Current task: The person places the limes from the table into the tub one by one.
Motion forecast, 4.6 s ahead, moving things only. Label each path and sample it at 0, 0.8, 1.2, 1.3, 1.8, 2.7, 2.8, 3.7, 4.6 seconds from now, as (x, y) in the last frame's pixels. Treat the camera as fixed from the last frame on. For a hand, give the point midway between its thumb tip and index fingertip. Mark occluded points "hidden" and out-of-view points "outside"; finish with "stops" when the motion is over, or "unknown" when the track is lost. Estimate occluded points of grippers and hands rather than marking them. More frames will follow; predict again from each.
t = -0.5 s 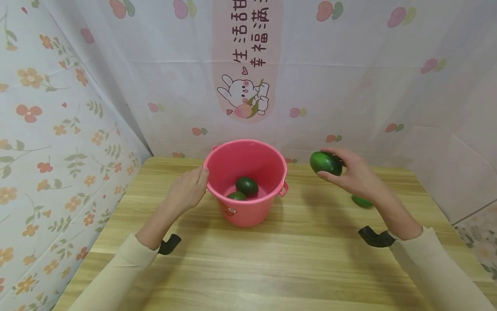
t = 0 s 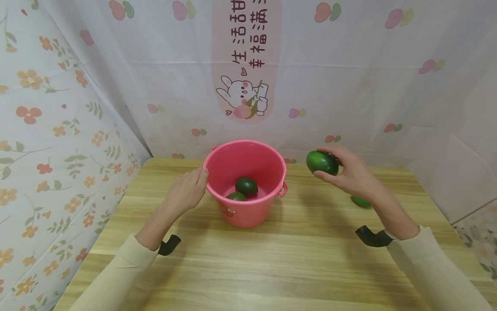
large dark green lime: (322, 163) (318, 162) (316, 160) (315, 160) (312, 159) (304, 156) (303, 156) (296, 154) (285, 154)
right hand: (320, 164) (316, 162) (314, 161) (313, 161) (310, 159) (301, 156) (301, 156) (294, 154) (283, 154)

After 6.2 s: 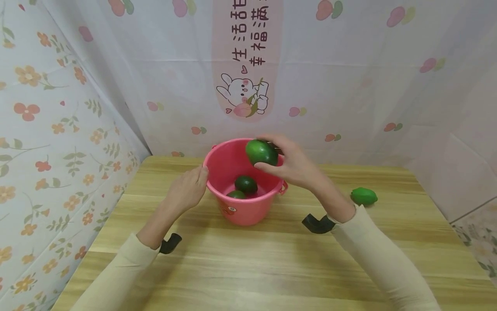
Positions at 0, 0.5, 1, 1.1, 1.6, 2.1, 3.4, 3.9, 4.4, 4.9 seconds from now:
large dark green lime: (262, 153) (258, 194) stops
right hand: (259, 154) (260, 154) (278, 153) (282, 152) (301, 156) (309, 162) (331, 172) (346, 177) (354, 181) (360, 185)

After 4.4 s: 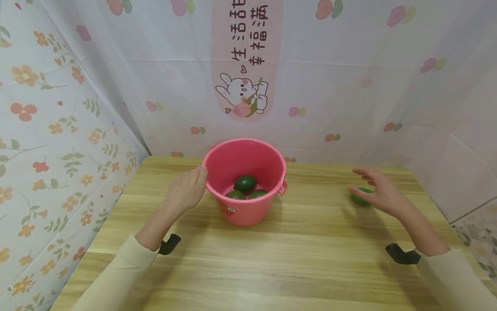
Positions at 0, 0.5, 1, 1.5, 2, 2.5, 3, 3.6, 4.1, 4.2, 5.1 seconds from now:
small bright green lime: (362, 196) (362, 196) (362, 196) (362, 196) (361, 197) (360, 196) (360, 195) (359, 193) (356, 191) (355, 191) (347, 187)
right hand: (354, 181) (360, 185) (361, 188) (359, 193) (358, 197) (357, 196) (355, 196) (354, 193) (351, 191) (350, 191) (343, 187)

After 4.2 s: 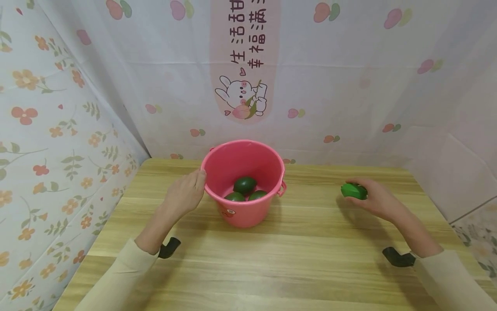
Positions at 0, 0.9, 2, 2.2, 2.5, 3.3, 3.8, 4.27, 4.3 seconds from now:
small bright green lime: (354, 192) (347, 188) (336, 185) (334, 185) (330, 182) (323, 179) (318, 178) stops
right hand: (350, 192) (342, 188) (332, 184) (330, 184) (327, 182) (320, 178) (316, 177) (312, 176) (312, 175)

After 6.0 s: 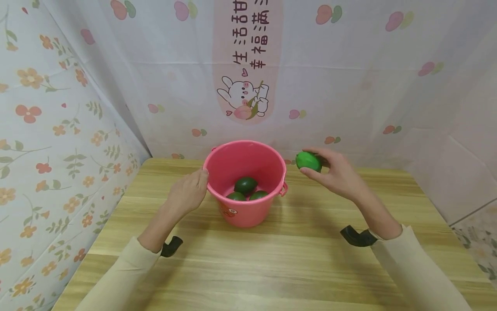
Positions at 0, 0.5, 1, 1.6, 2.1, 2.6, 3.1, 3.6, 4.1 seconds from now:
small bright green lime: (308, 162) (305, 159) (301, 158) (295, 156) (288, 155) (277, 156) (265, 159) (251, 188) hidden
right hand: (305, 163) (301, 160) (297, 158) (292, 156) (285, 156) (272, 158) (260, 161) (260, 161) (269, 163)

